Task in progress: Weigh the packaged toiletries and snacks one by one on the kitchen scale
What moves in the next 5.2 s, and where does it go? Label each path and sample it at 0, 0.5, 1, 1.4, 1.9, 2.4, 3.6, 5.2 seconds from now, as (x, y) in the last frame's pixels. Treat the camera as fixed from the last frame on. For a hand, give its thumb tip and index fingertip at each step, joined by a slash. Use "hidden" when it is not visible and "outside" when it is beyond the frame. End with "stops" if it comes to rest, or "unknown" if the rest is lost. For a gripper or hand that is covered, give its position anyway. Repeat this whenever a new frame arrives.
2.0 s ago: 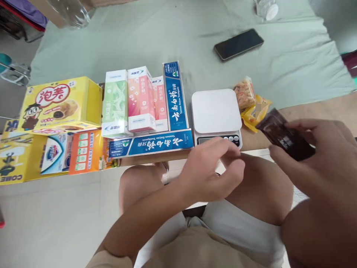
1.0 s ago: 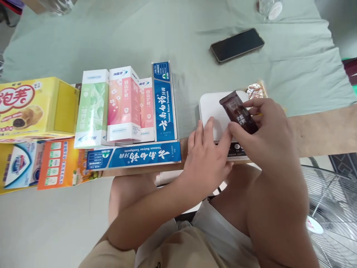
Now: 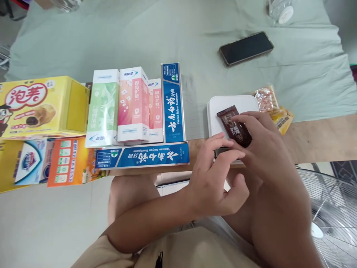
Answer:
dark brown snack packet: (235, 127) (179, 110) (159, 121) stops
clear-wrapped pastry snack: (267, 100) (267, 100) (267, 100) (267, 100) (272, 97) (246, 114) (170, 102) (155, 100)
left hand: (236, 175)/(245, 158) (193, 166)/(192, 167) (193, 163)/(192, 163) (267, 170)/(279, 164) (278, 157)/(291, 150) (240, 149)/(239, 129) (177, 161)/(167, 141) (257, 166)/(272, 151)
right hand: (229, 138)/(229, 121) (176, 124)/(175, 112) (196, 114)/(195, 109) (273, 110)/(279, 102) (271, 104)/(282, 93) (262, 112)/(259, 110) (164, 115)/(169, 111) (265, 126)/(281, 105)

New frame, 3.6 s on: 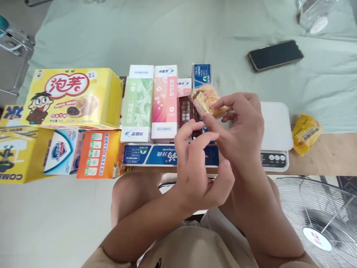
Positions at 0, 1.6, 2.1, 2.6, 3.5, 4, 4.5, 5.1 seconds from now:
clear-wrapped pastry snack: (208, 101) (193, 100) stops
yellow snack packet: (306, 133) (303, 125) (311, 139) (290, 125) (265, 120) (249, 102) (162, 102) (166, 98)
left hand: (224, 161)/(225, 140) (293, 172)/(314, 159) (291, 172)/(304, 164) (273, 167)/(278, 164) (274, 170)/(280, 174) (173, 137)/(175, 141) (132, 130)/(139, 133) (233, 153)/(241, 148)
right hand: (207, 114)/(211, 109) (291, 133)/(310, 114) (307, 139)/(323, 118) (282, 126)/(313, 100) (255, 136)/(263, 113) (241, 125)/(246, 106) (146, 131)/(148, 119) (290, 127)/(280, 121)

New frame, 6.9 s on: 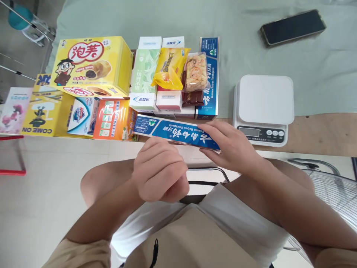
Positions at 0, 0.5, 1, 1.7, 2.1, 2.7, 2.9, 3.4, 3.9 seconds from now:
blue toothpaste box: (177, 132) (334, 64) (289, 88) (286, 86) (286, 86) (302, 79) outside outside outside
left hand: (178, 168)/(182, 174) (216, 179)/(228, 188) (270, 123)/(274, 119) (267, 114)/(269, 92) (264, 115)/(272, 100) (298, 125)/(291, 85) (327, 150)/(344, 116) (333, 139)/outside (325, 142)/(356, 118)
right hand: (201, 146)/(197, 128) (348, 135)/outside (307, 107)/(330, 75) (301, 114)/(323, 83) (306, 107)/(328, 79) (306, 109)/(323, 68) outside outside outside

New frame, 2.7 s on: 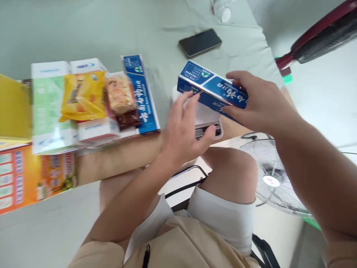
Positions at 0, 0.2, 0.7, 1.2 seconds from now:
blue toothpaste box: (213, 88) (283, 95) (271, 110) (273, 112)
left hand: (214, 129)/(202, 97) (241, 140)/(240, 113) (251, 123)/(259, 102) (249, 126)/(257, 105)
right hand: (224, 109)/(222, 78) (284, 109)/(285, 83) (283, 114)/(277, 95) (288, 114)/(294, 94)

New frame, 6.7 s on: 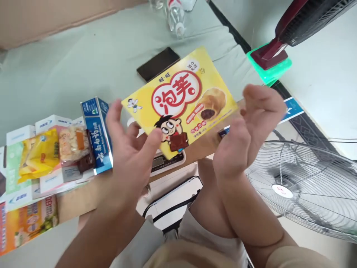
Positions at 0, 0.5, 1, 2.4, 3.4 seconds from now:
blue toothpaste box: (289, 109) (277, 109) (280, 107) (280, 119) hidden
yellow cream puff box: (180, 103) (258, 83) (266, 85) (276, 101) hidden
left hand: (163, 129)/(127, 101) (231, 87)/(224, 72) (249, 86)/(251, 85) unknown
right hand: (231, 123)/(242, 94) (232, 109)/(241, 95) (227, 111)/(236, 96) (207, 141)/(190, 127) (11, 228)/outside

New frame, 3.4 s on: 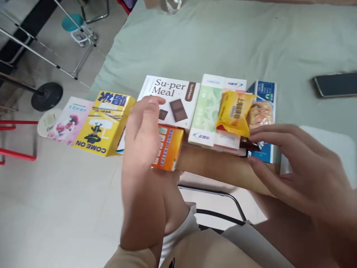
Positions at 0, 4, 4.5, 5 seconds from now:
white Su-per Meal box: (169, 100) outside outside outside
right hand: (253, 160)/(249, 146) outside outside outside

